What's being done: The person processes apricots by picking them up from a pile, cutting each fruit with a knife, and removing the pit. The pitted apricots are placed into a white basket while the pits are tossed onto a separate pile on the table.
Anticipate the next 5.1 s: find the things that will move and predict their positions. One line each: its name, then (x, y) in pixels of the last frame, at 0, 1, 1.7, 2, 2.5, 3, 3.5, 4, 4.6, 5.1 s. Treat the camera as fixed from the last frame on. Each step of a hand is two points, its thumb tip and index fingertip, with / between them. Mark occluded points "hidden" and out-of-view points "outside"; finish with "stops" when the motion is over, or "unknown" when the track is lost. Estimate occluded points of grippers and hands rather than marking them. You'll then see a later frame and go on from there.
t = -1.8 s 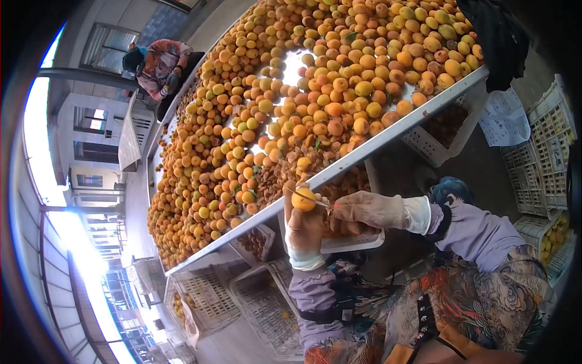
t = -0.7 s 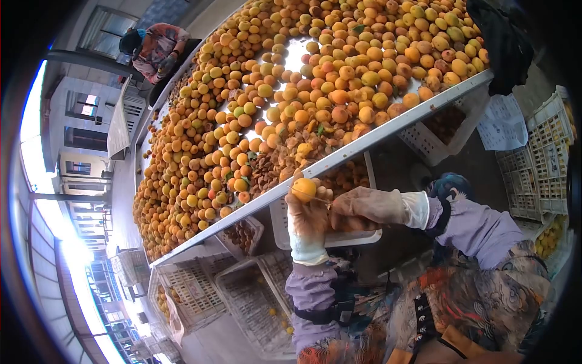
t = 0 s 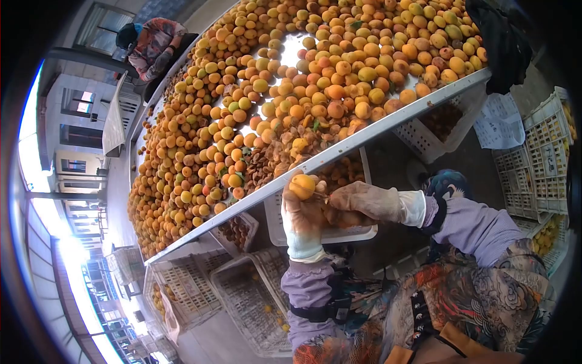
red-handled knife: (326, 197) (330, 197) (329, 197) (329, 197) (319, 204) (312, 211) (333, 148) (350, 152) (344, 153) (355, 133)
yellow-orange apricot: (303, 187) (312, 184) (315, 182) (316, 183) (308, 188) (293, 196) (304, 205) (352, 210) (352, 218) (350, 203)
left hand: (283, 195)/(300, 173) (306, 188)/(314, 178) (301, 186)/(318, 175) (305, 184)/(320, 177) (287, 192)/(316, 179) (269, 207)/(289, 186) (280, 203)/(306, 189) (332, 190)/(356, 187) (329, 192)/(355, 203) (336, 191)/(354, 192)
right hand: (334, 200)/(336, 222) (331, 193)/(336, 220) (331, 192)/(339, 217) (331, 193)/(336, 216) (324, 197)/(326, 224) (317, 204)/(315, 234) (327, 163)/(324, 177) (334, 174)/(336, 188) (328, 169)/(329, 186) (339, 138)/(343, 162)

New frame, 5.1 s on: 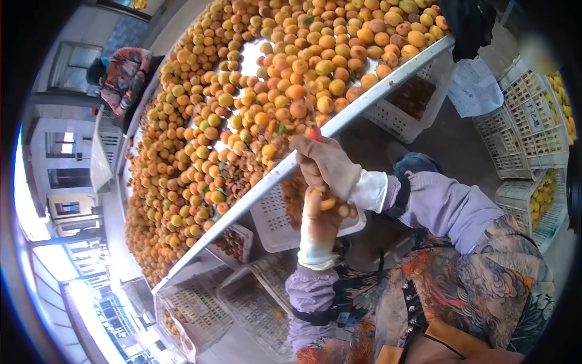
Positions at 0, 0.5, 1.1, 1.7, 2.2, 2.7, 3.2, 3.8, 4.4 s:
red-handled knife: (313, 130) (343, 95) (319, 127) (319, 144) (317, 146) (308, 155) (317, 165) (322, 170) (320, 178)
yellow-orange apricot: (324, 200) (262, 166) hidden hidden hidden hidden hidden hidden hidden
orange apricot: hidden hidden hidden hidden hidden (220, 144) (296, 181) (309, 182) (307, 189)
left hand: (307, 191)/(326, 188) (245, 152)/(263, 155) (259, 183)/(265, 184) (212, 134)/(193, 136) (218, 133)/(201, 133) (216, 150)/(210, 137) (303, 197)/(280, 169) (314, 180)/(295, 164) (280, 190)/(306, 171)
right hand: (296, 139)/(307, 161) (324, 98)/(325, 122) (321, 138)/(323, 139) (321, 149)/(319, 159) (317, 151)/(318, 162) (315, 162)/(311, 176) (326, 161)/(333, 195) (327, 169)/(339, 200) (326, 176)/(340, 206)

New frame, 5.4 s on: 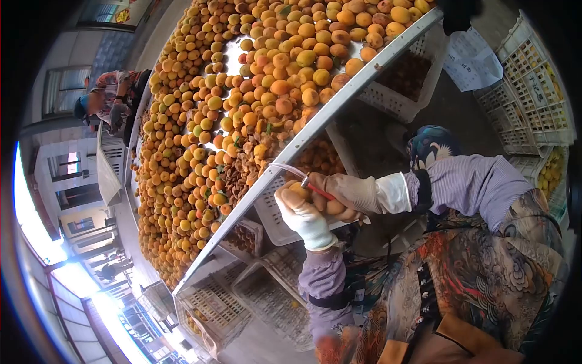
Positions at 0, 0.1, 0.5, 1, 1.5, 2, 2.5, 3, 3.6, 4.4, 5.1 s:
red-handled knife: (310, 184) (307, 183) (303, 196) (296, 198) (293, 195) (299, 193) (295, 192) (299, 197) (302, 187) (289, 196) (296, 197)
orange apricot: (298, 192) (297, 194) (294, 202) (263, 205) (270, 193) (273, 190) (277, 189) (287, 189) (288, 186) (283, 190) (280, 196)
left hand: (284, 192)/(299, 186) (284, 195)/(296, 186) (269, 202)/(297, 190) (246, 216)/(260, 189) (265, 209)/(259, 178) (280, 200)/(260, 179) (277, 196)/(269, 178) (275, 192)/(286, 180) (282, 187)/(290, 178) (277, 188)/(293, 185) (267, 198)/(286, 189)
right hand: (316, 177)/(322, 207) (317, 176)/(319, 206) (311, 188)/(321, 217) (298, 189)/(321, 216) (300, 196)/(320, 217) (305, 196)/(312, 212) (300, 197)/(311, 214) (303, 197)/(305, 212) (308, 198)/(314, 205) (299, 193)/(315, 219) (307, 207)/(305, 212)

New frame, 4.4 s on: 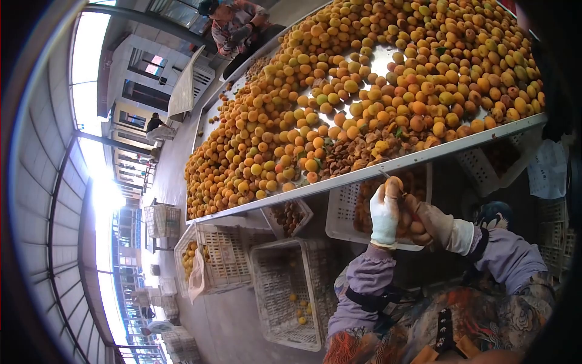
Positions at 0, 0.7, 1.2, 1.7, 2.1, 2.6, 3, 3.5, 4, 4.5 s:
red-handled knife: (401, 192) (395, 198) (392, 194) (391, 196) (388, 201) (408, 168) (405, 173) (400, 171) (395, 165) (430, 141)
orange apricot: (394, 186) (387, 189) (384, 187) (383, 188) (375, 188) (393, 194) (402, 197) (385, 191) (363, 198) (398, 200)
left hand: (393, 181)/(401, 187) (380, 184)/(393, 187) (375, 183)/(390, 184) (373, 183)/(391, 187) (368, 185)/(382, 183) (402, 196)/(388, 184) (414, 197)/(401, 189) (361, 185)/(381, 181) (341, 191)/(366, 188) (379, 186)/(397, 197)
right hand: (410, 193)/(409, 221) (400, 211)/(393, 214) (399, 198)/(398, 218) (395, 200)/(393, 217) (392, 207)/(392, 222) (410, 177)/(403, 188) (402, 182)/(399, 190) (394, 179)/(390, 179) (390, 174)/(390, 174) (418, 148)/(413, 163)

